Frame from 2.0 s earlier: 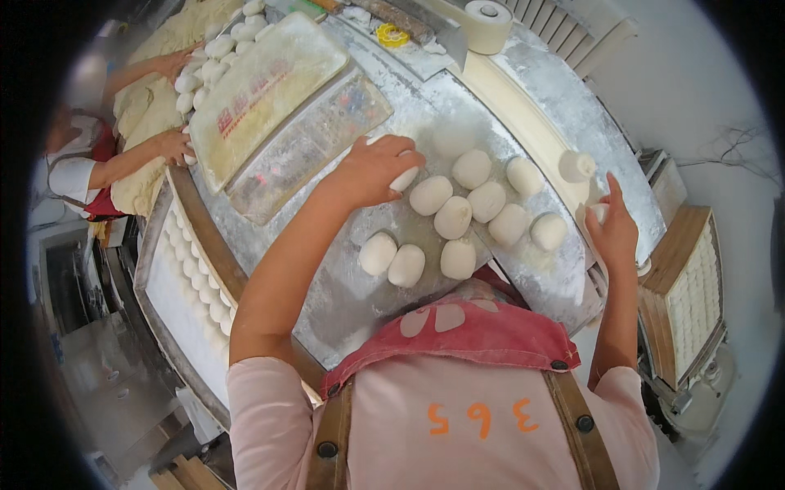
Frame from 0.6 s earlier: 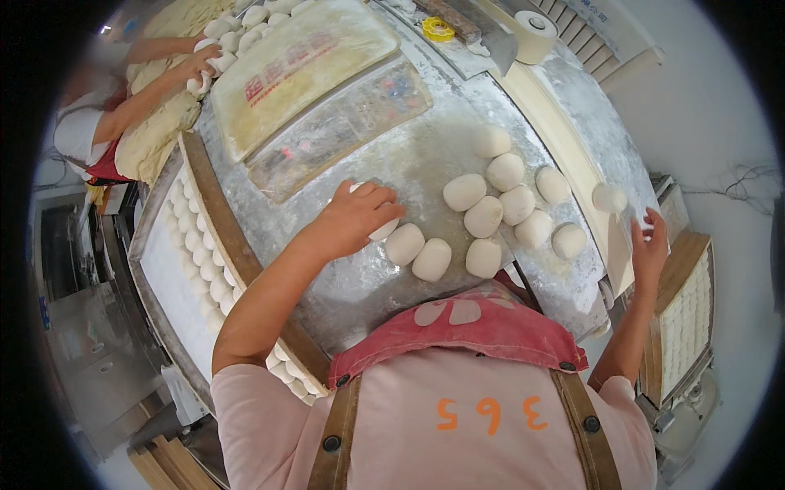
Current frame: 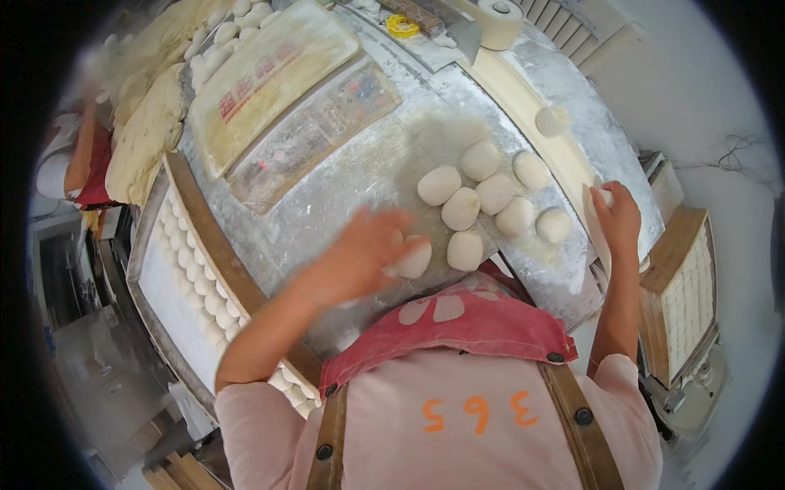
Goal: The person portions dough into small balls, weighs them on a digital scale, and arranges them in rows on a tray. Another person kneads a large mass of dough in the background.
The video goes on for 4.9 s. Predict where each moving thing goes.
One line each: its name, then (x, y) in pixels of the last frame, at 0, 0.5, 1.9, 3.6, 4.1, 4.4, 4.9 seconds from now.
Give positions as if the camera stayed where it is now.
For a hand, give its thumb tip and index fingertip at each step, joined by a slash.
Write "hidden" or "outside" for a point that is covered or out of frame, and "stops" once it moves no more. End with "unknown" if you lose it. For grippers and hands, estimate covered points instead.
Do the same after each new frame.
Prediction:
white dough ball: (413, 256) (381, 182) hidden hidden hidden hidden hidden
white dough ball: (604, 197) (582, 169) hidden hidden hidden hidden hidden
white dough ball: (552, 120) (565, 149) hidden hidden hidden hidden hidden
white dough ball: hidden hidden (238, 98) (221, 118) (239, 93) (248, 81) (186, 97)
white dough ball: hidden hidden hidden (363, 200) (328, 204) stops
left hand: (392, 278)/(421, 243) (368, 199)/(396, 178) (255, 104)/(238, 78) (363, 220)/(356, 182) (215, 81)/(198, 58) (247, 98)/(240, 62) (195, 111)/(188, 103)
right hand: (595, 192)/(606, 183) (567, 160)/(575, 136) (616, 236)/(633, 227) (584, 190)/(598, 164) (592, 208)/(605, 206) (588, 209)/(596, 206) (554, 155)/(559, 126)

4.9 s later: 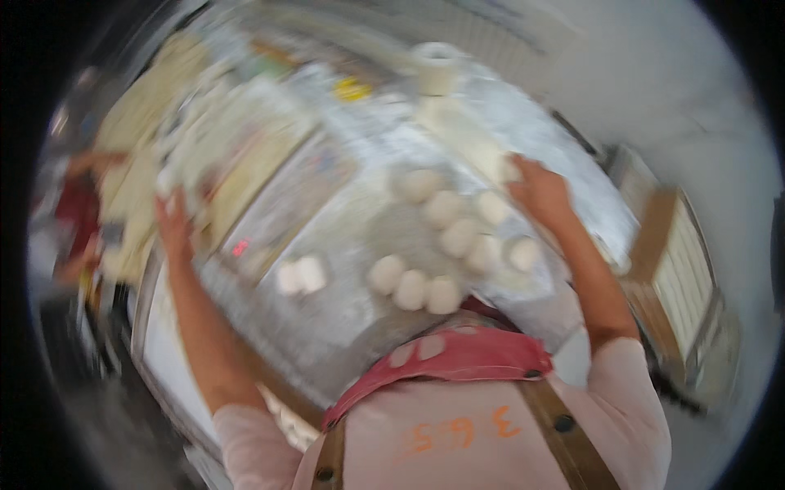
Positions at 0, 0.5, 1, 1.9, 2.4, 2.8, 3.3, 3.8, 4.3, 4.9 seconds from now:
white dough ball: (388, 274) (388, 274) (388, 274) (401, 266) hidden hidden hidden hidden hidden hidden
white dough ball: (412, 289) (412, 289) (412, 289) (422, 293) (413, 289) (187, 137) hidden hidden hidden hidden
white dough ball: (168, 181) (177, 332) (163, 261) (203, 215) (203, 215) (203, 215) (203, 215) (166, 183) hidden hidden
white dough ball: hidden (196, 342) (174, 282) (218, 201) (218, 201) (218, 201) (218, 201) (218, 201) hidden hidden
white dough ball: hidden (210, 339) (189, 289) (234, 180) (234, 180) (234, 180) (234, 180) (234, 180) (237, 176) (232, 244)
left hand: (178, 195)/(170, 186) (179, 339)/(174, 326) (176, 271)/(159, 259) (417, 299)/(432, 267) (405, 294)/(417, 270) (202, 165)/(177, 139) (187, 218)/(172, 200) (174, 187)/(161, 170) (254, 176)/(239, 140) (250, 255)/(237, 219)
right hand: (515, 186)/(515, 156) (391, 42)/(380, 35) (581, 209)/(598, 187) (544, 190)/(551, 165) (409, 46)/(392, 27) (541, 169)/(539, 156) (556, 201)/(565, 178) (531, 191)/(540, 166) (480, 49)/(468, 33) (570, 194)/(572, 180)

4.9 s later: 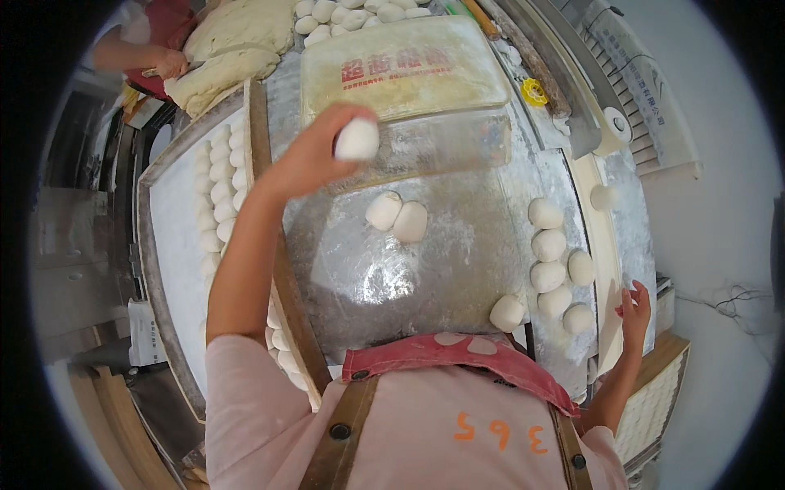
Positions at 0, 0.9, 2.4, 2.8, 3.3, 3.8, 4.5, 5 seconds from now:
white dough ball: (410, 222) (410, 222) (419, 223) (398, 225) (397, 227) (394, 224) stops
white dough ball: hidden (351, 211) (369, 197) (347, 213) stops
left hand: (360, 162)/(373, 119) (352, 185)/(361, 139) (421, 239)/(423, 199) (402, 241)/(400, 200) (405, 246)/(405, 193) (409, 237)/(401, 202) (403, 238)/(396, 201) (401, 236)/(396, 198)
right hand: (627, 291)/(633, 281) (610, 264)/(621, 262) (618, 312)/(638, 304) (605, 253)/(628, 238) (596, 218)/(623, 181) (584, 186)/(598, 165) (614, 255)/(636, 239) (615, 281)/(638, 273)

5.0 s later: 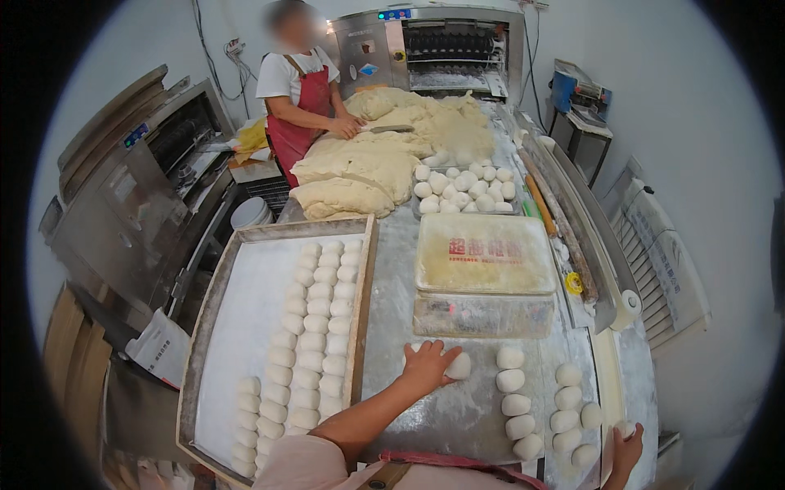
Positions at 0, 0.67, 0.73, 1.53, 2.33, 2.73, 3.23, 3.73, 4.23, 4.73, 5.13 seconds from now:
white dough ball: (515, 404) (515, 404) (515, 404) (515, 404) (515, 404) (515, 404) (511, 414) (522, 272) hidden hidden hidden
white dough ball: (509, 356) (509, 356) (509, 356) (509, 356) (509, 356) (485, 377) (483, 378) hidden hidden hidden hidden
white dough ball: (510, 380) (510, 380) (510, 380) (510, 380) (510, 380) (499, 395) (502, 396) (502, 275) hidden hidden hidden
white dough ball: (626, 430) (596, 411) (592, 408) (536, 370) stops
white dough ball: hidden (613, 377) (614, 377) (539, 350) stops
left hand: (452, 380)/(457, 351) (453, 382)/(458, 352) (453, 380)/(458, 351) (441, 380)/(453, 349) (501, 294)/(503, 264) (478, 404)/(499, 377) (488, 422)/(516, 399) (504, 291)/(512, 256) (557, 443)/(616, 385) (533, 439)/(585, 414) (532, 439)/(576, 407)
right hand: (619, 434)/(641, 424) (608, 393)/(632, 362) (607, 386)/(629, 357) (555, 363)/(565, 345) (617, 454)/(633, 449) (615, 443)/(627, 440) (603, 404)/(617, 386) (626, 302)/(623, 286) (624, 446)/(644, 434) (616, 432)/(633, 422) (611, 402)/(629, 379)

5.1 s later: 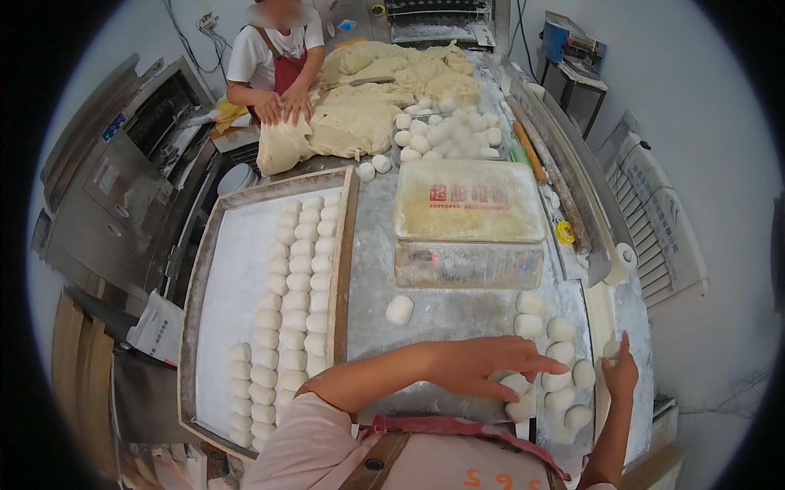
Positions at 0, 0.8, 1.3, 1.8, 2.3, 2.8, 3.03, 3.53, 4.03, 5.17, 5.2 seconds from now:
white dough ball: (515, 386) (515, 386) (515, 386) (515, 386) (520, 384) (512, 355) (507, 340) (492, 341) hidden hidden hidden
white dough ball: hidden (497, 365) (494, 369) (495, 367) (505, 364) (500, 370) (490, 362) (469, 344) hidden hidden hidden
white dough ball: hidden hidden hidden (612, 407) (609, 377) (575, 383) (556, 385) (507, 389) (507, 389) (488, 372) (486, 361)
white dough ball: hidden hidden hidden hidden (610, 331) (610, 349) (569, 356) (502, 367) (502, 367) hidden hidden
white dough ball: hidden hidden hidden hidden hidden hidden hidden (615, 349) (615, 424) hidden hidden
left hand: (516, 402)/(563, 369) (469, 371)/(496, 341) (478, 378)/(512, 360) (472, 372)/(513, 358) (496, 410)/(535, 394) (493, 406)/(525, 396) (464, 363)/(508, 351) (465, 350)/(483, 336) (524, 252)/(542, 217) (467, 373)/(496, 357) (464, 360)/(493, 341)
right hand: (606, 361)/(625, 338) (539, 355)/(547, 334) (606, 421)/(626, 411) (606, 401)/(619, 402) (605, 374)/(625, 352) (606, 356)/(619, 342) (561, 369)/(573, 347) (586, 385)/(595, 370) (607, 429)/(628, 421) (604, 366)/(616, 349) (602, 363)/(614, 346)

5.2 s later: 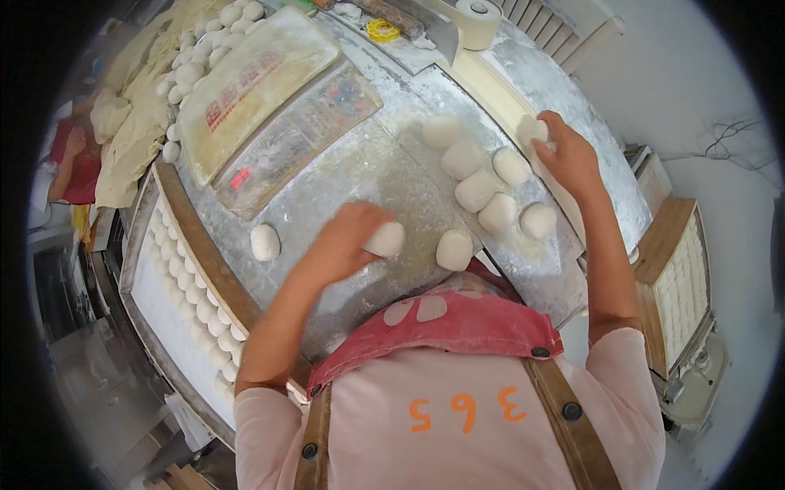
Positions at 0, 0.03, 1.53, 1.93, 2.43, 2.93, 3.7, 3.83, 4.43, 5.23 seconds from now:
white dough ball: (385, 238) (372, 228) hidden hidden hidden hidden hidden hidden hidden hidden
white dough ball: (532, 131) (527, 130) (377, 217) (363, 211) hidden hidden hidden hidden hidden hidden
white dough ball: hidden hidden (559, 162) (481, 187) (361, 231) (367, 230) (370, 230) (367, 235) hidden hidden
white dough ball: hidden hidden (540, 125) (518, 111) (331, 224) (336, 223) (346, 225) hidden hidden hidden
white dough ball: hidden hidden hidden hidden (480, 71) (480, 71) (555, 162) (542, 149) (368, 232) (362, 239)
white dough ball: hidden hidden hidden hidden hidden hidden (480, 113) (480, 113) (328, 223) (334, 230)
left hand: (374, 248)/(389, 212) (359, 238)/(371, 199) (368, 239)/(370, 202) (351, 232)/(354, 197) (237, 159)/(221, 118) (324, 240)/(336, 195) (356, 252)/(364, 213) (349, 251)/(362, 217) (291, 212)/(289, 181) (247, 213)/(235, 174)
right hand: (534, 146)/(539, 119) (528, 144)/(532, 117) (547, 156)/(563, 134) (517, 121)/(522, 98) (353, 213)/(332, 200) (593, 178)/(601, 158) (553, 164)/(566, 140) (542, 149)/(551, 115) (367, 210)/(345, 191) (590, 186)/(597, 161)

